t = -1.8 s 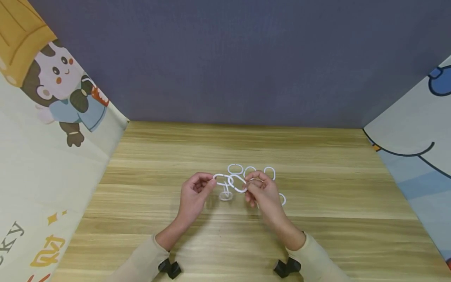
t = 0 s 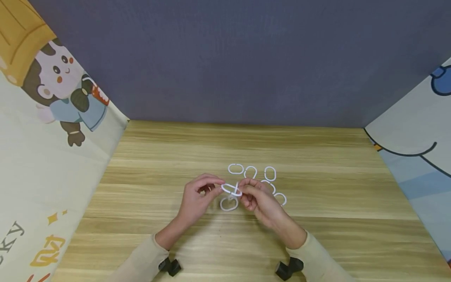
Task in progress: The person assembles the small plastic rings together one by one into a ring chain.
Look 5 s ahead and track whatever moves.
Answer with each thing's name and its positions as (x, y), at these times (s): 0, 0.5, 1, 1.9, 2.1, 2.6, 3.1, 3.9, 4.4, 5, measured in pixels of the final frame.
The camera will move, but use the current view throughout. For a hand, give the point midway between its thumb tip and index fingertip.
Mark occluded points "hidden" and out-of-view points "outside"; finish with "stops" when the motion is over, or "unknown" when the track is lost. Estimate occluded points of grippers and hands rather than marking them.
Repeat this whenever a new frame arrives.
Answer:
white plastic ring chain: (230, 197) (230, 198) (229, 197) (219, 193) (218, 191) (213, 190) stops
white plastic ring: (232, 190) (232, 189) (230, 186) (217, 179) (213, 177) (210, 175) (210, 178) stops
left hand: (225, 187) (225, 188) (223, 188) (210, 181) (206, 179) (203, 178) (204, 181) stops
right hand: (242, 190) (241, 189) (242, 188) (252, 175) (253, 173) (247, 173) (242, 175) (239, 177) (241, 176) (243, 171)

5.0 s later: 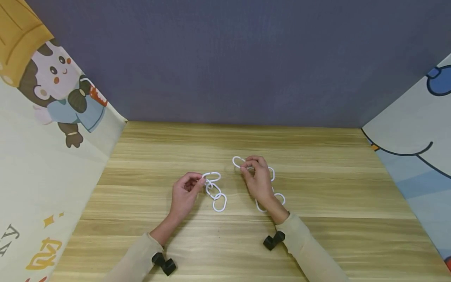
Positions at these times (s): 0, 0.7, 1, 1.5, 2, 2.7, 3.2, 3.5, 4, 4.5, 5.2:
white plastic ring chain: (214, 191) (214, 191) (215, 191) (216, 192) (217, 192) (218, 192) (219, 193) (220, 194) (220, 194) (221, 194) (225, 192)
white plastic ring: (240, 162) (242, 163) (243, 163) (240, 167) (237, 170) (229, 176) (226, 177) (225, 178) (227, 182) stops
right hand: (243, 169) (250, 164) (252, 164) (249, 168) (246, 172) (237, 177) (234, 179) (233, 180) (235, 181) stops

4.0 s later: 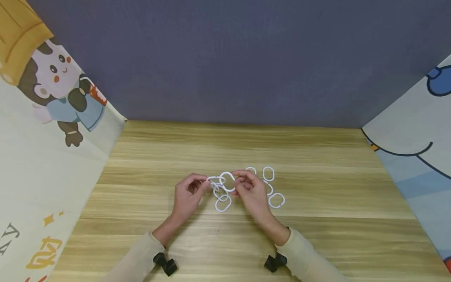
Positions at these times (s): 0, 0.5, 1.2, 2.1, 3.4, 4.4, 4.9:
right hand: (235, 181) (235, 182) (236, 183) (232, 189) (257, 168) stops

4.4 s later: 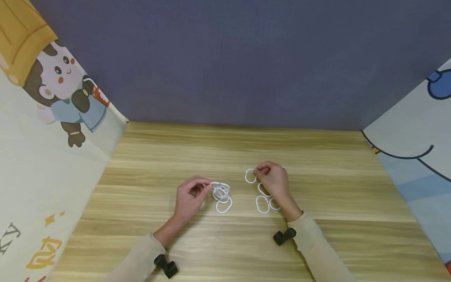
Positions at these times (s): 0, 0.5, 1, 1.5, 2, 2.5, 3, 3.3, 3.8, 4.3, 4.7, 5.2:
white plastic ring: (251, 175) (251, 177) (251, 178) (247, 178) (245, 175) (239, 182) (233, 186) (230, 186) (230, 187) (231, 183) stops
right hand: (259, 172) (256, 173) (256, 173) (254, 173) (251, 171) (245, 177) (240, 180) (237, 180) (236, 181) (237, 176) (236, 184) (239, 185)

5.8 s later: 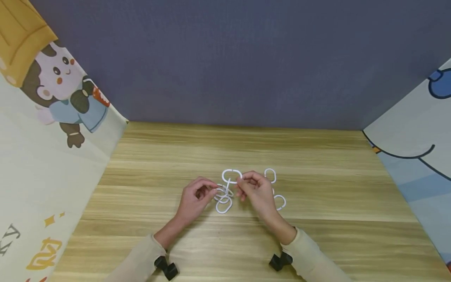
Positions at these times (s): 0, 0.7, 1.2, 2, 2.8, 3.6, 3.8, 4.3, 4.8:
white plastic ring: (232, 176) (231, 182) (229, 185) (226, 189) stops
right hand: (239, 182) (239, 188) (236, 192) (249, 183) (271, 168) (275, 172) (276, 173) (278, 170) (279, 169)

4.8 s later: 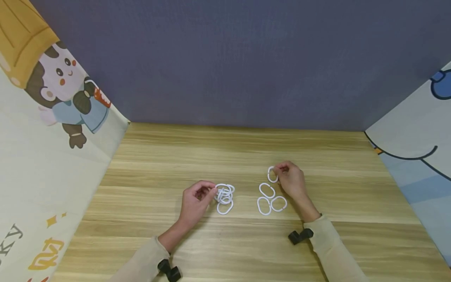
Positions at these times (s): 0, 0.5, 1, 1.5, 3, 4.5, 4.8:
white plastic ring: (273, 174) (272, 170) (268, 169) (258, 173) (234, 189) (238, 181) (237, 179)
right hand: (278, 170) (279, 166) (274, 164) (265, 169) (240, 184) (245, 178) (247, 178)

